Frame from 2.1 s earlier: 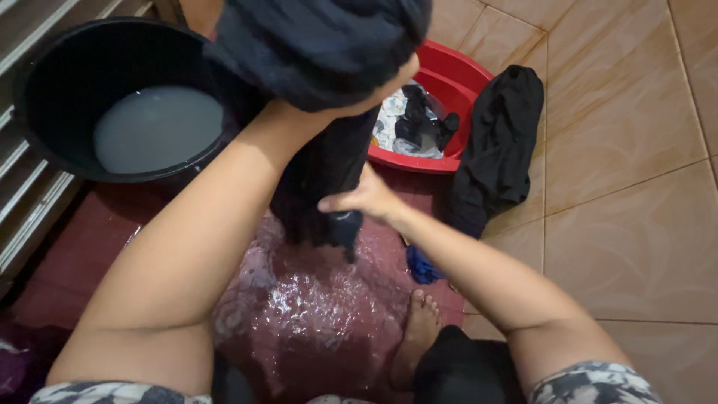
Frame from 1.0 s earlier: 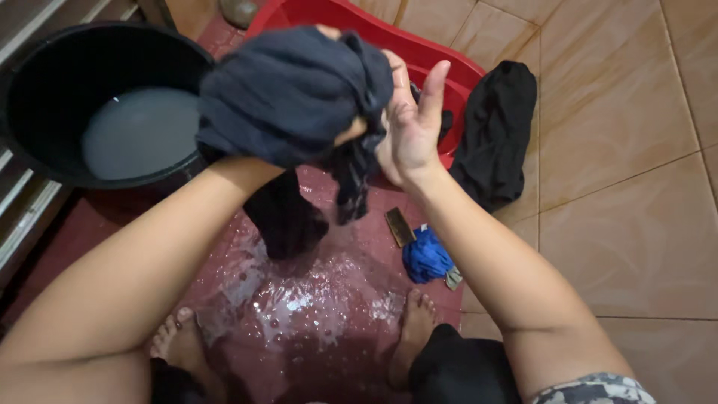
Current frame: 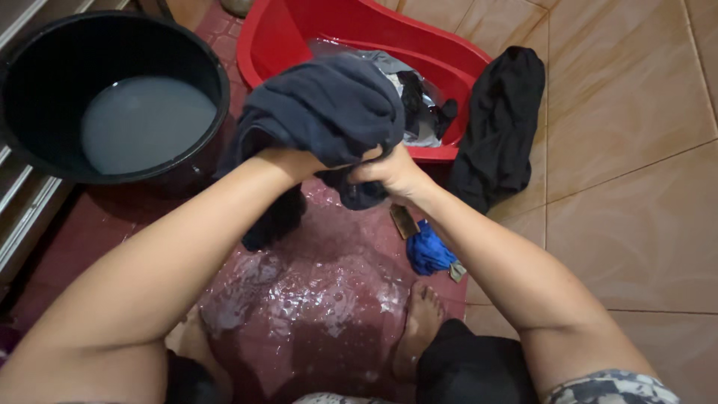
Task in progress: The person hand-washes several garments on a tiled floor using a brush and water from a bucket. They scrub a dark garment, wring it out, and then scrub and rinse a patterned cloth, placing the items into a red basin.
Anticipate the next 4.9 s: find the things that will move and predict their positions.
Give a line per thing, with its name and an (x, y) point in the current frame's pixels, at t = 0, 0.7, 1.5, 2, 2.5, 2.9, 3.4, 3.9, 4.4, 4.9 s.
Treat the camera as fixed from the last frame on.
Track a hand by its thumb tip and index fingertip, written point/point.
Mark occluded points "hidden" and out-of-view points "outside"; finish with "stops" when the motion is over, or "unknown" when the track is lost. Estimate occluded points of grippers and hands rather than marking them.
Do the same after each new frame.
large dark navy garment: (320, 118) (317, 115) (342, 148) (382, 34) (315, 59) (421, 105) (508, 129) (510, 123) stops
grey shirt with yellow and navy sleeves: hidden hidden hidden hidden hidden hidden (352, 112) (352, 112) (348, 110) (368, 86)
white patterned cloth: (395, 90) (395, 90) (395, 90) (395, 90) (395, 90) (395, 90) (395, 90) (395, 90) (395, 90) (365, 34)
left hand: (381, 150)/(376, 108) (355, 167)/(371, 121) (326, 224)/(352, 205) (291, 16)/outside unknown
right hand: (353, 179)/(344, 137) (362, 220)/(349, 190) (292, 114)/(271, 104) (449, 70)/(467, 38) (372, 158)/(374, 82) (427, 96)/(495, 34) (543, 41)/(608, 7) (412, 140)/(418, 120) (366, 143)/(385, 134) (398, 91)/(391, 101)

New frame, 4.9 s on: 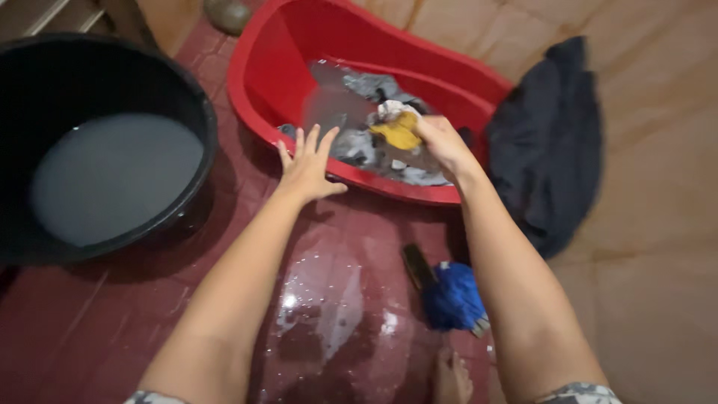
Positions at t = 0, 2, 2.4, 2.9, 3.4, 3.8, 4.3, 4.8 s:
grey shirt with yellow and navy sleeves: (384, 137) (118, 252) (175, 293) (211, 314) (190, 342) (181, 358) stops
white patterned cloth: (395, 111) (315, 294) (315, 294) (312, 356) (239, 369) stops
left hand: (343, 185)/(331, 129) outside outside (180, 393)/(172, 377) (37, 379)/(31, 380) (131, 370)/(139, 357) (185, 389)/(184, 344) (183, 394)/(188, 378)
right hand: (415, 128)/(406, 139) (291, 281)/(283, 246) (315, 251)/(317, 226) (318, 326)/(328, 322) (281, 316)/(299, 292) (262, 335)/(262, 317) (276, 340)/(267, 329) (260, 383)/(244, 358)

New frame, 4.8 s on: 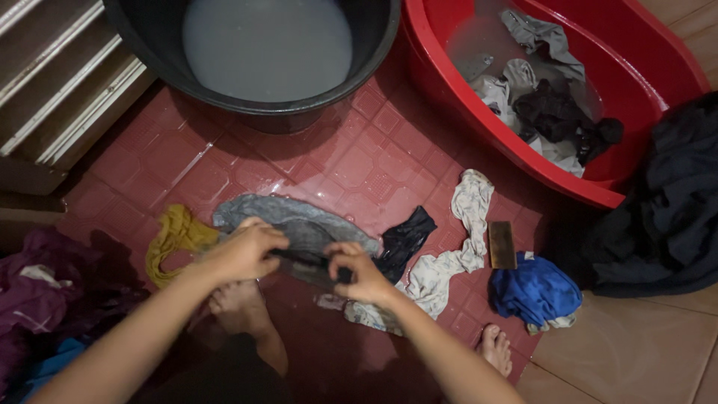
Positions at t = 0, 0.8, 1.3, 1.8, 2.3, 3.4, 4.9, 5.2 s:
grey shirt with yellow and navy sleeves: (303, 236) (448, 126) (369, 178) (361, 185) (347, 186) (331, 207) (319, 206) (330, 205)
wooden scrub brush: (501, 245) (501, 245) (494, 232) (501, 239) (368, 226) (470, 188) (374, 158) (466, 192)
left hand: (276, 264)/(284, 252) (325, 89)/(343, 71) (260, 219)/(264, 212) (329, 260)/(328, 252) (278, 271)/(274, 271) (266, 265)/(261, 273) (260, 268)/(227, 207) (262, 220)/(216, 182)
right hand: (336, 286)/(330, 258) (585, 183)/(599, 166) (474, 241)/(493, 223) (498, 233)/(514, 227) (365, 227)/(359, 222) (443, 198)/(443, 189) (363, 167)/(364, 158) (461, 187)/(466, 174)

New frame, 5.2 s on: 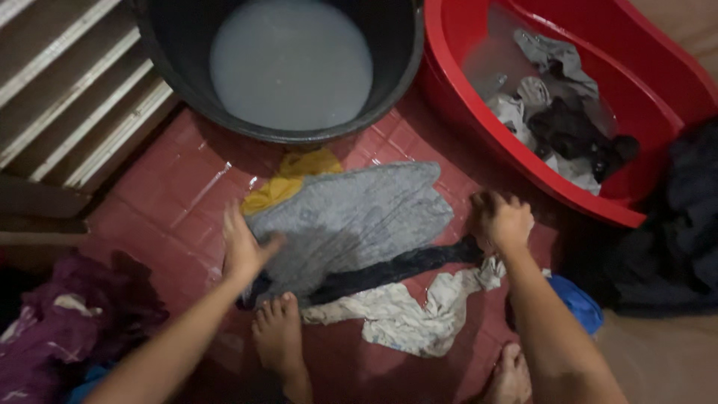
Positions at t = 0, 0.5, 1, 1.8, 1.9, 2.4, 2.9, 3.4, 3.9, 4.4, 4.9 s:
grey shirt with yellow and navy sleeves: (348, 224) (346, 270) (373, 165) (371, 201) (370, 202) (363, 199) (357, 202) (362, 215) (357, 230) (345, 236) (363, 234)
wooden scrub brush: (485, 213) (493, 223) (497, 222) (503, 219) (506, 222) (510, 204) (317, 255) (328, 258) (311, 242) (375, 222) (506, 226)
left hand: (281, 239)/(235, 202) (270, 293)/(273, 279) (272, 233)/(269, 231) (334, 200)/(323, 186) (332, 202)/(311, 181) (370, 262)/(374, 259) (294, 302)/(301, 294) (299, 285)/(288, 297) (276, 289)/(267, 303) (282, 284)/(267, 295) (263, 295)/(264, 285)
right hand: (479, 207)/(484, 195) (417, 288)/(401, 247) (466, 185)/(467, 164) (493, 224)/(509, 202) (500, 222)/(514, 203) (513, 199)/(511, 186) (335, 256)/(329, 241) (347, 259)/(345, 244) (326, 255)/(322, 238) (382, 235)/(376, 218) (499, 233)/(508, 212)

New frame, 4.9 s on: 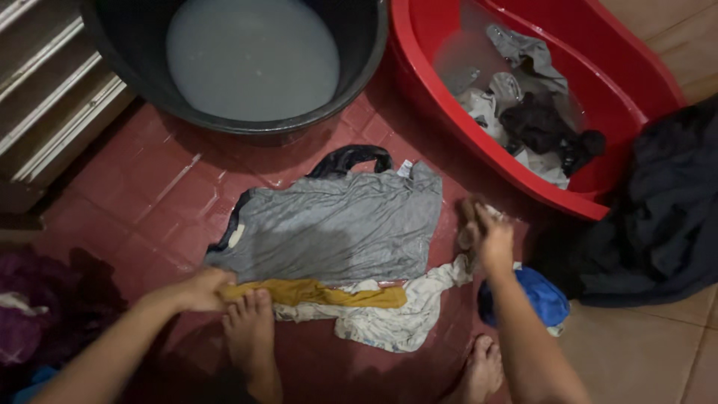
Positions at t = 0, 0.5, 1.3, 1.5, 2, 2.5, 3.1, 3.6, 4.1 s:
grey shirt with yellow and navy sleeves: (337, 232) (392, 238) outside outside (254, 63) (255, 39) (263, 64) outside (586, 129)
wooden scrub brush: (471, 219) (436, 265) stops
left hand: (235, 297)/(236, 287) (349, 270)/(352, 231) outside outside (238, 89)/(238, 78) (243, 24)/(228, 12) outside (439, 80)/outside (557, 132)/(579, 94)
right hand: (467, 227)/(474, 205) (363, 256)/(354, 241) unknown

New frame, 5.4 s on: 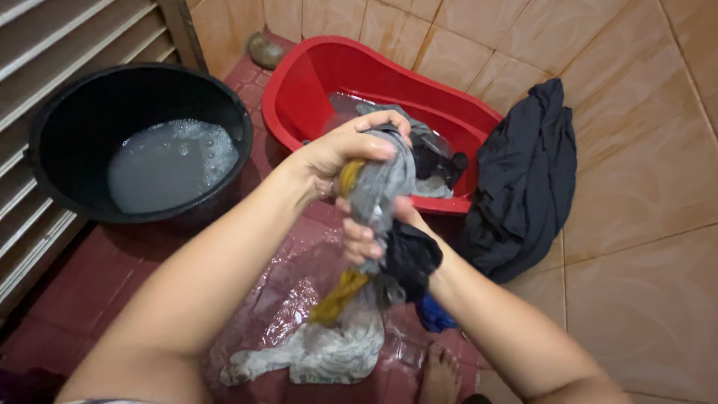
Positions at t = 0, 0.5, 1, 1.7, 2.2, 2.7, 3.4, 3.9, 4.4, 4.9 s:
grey shirt with yellow and navy sleeves: (379, 208) (353, 239) (412, 156) (401, 141) (379, 123) (350, 139) (313, 183) outside outside hidden
left hand: (382, 152)/(395, 138) (376, 195)/(378, 182) (388, 212)/(380, 164) (394, 194)/(394, 186) (409, 173)/(407, 163) (399, 173)/(388, 165) (310, 204)/(302, 181) unknown
right hand: (401, 200)/(342, 208) (338, 207)/(343, 200) (392, 162)/(412, 152) (376, 158)/(383, 145) (430, 150)/(368, 153) (361, 212)/(359, 193) (341, 192)/(337, 167) outside outside (364, 276)/(367, 253)

